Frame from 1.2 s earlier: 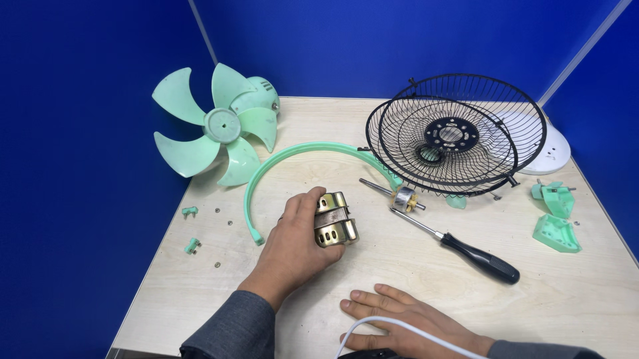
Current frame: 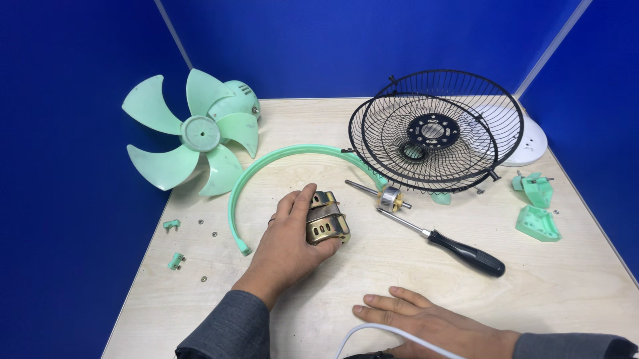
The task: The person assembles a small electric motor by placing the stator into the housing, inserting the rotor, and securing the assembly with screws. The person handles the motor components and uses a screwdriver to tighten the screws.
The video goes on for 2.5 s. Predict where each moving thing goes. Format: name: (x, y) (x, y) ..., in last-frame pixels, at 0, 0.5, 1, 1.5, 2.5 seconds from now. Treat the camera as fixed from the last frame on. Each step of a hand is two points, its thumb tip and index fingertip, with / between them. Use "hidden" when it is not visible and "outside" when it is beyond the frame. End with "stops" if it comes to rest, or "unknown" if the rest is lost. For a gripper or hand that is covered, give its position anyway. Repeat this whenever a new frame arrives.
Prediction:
left hand: (335, 246)/(309, 185) (343, 243)/(305, 180) (311, 295)/(284, 246) (328, 348)/(304, 294) outside/(320, 304)
right hand: (393, 354)/(360, 319) outside/(368, 357) outside/(365, 344) (401, 348)/(386, 335) (471, 230)/(468, 216)

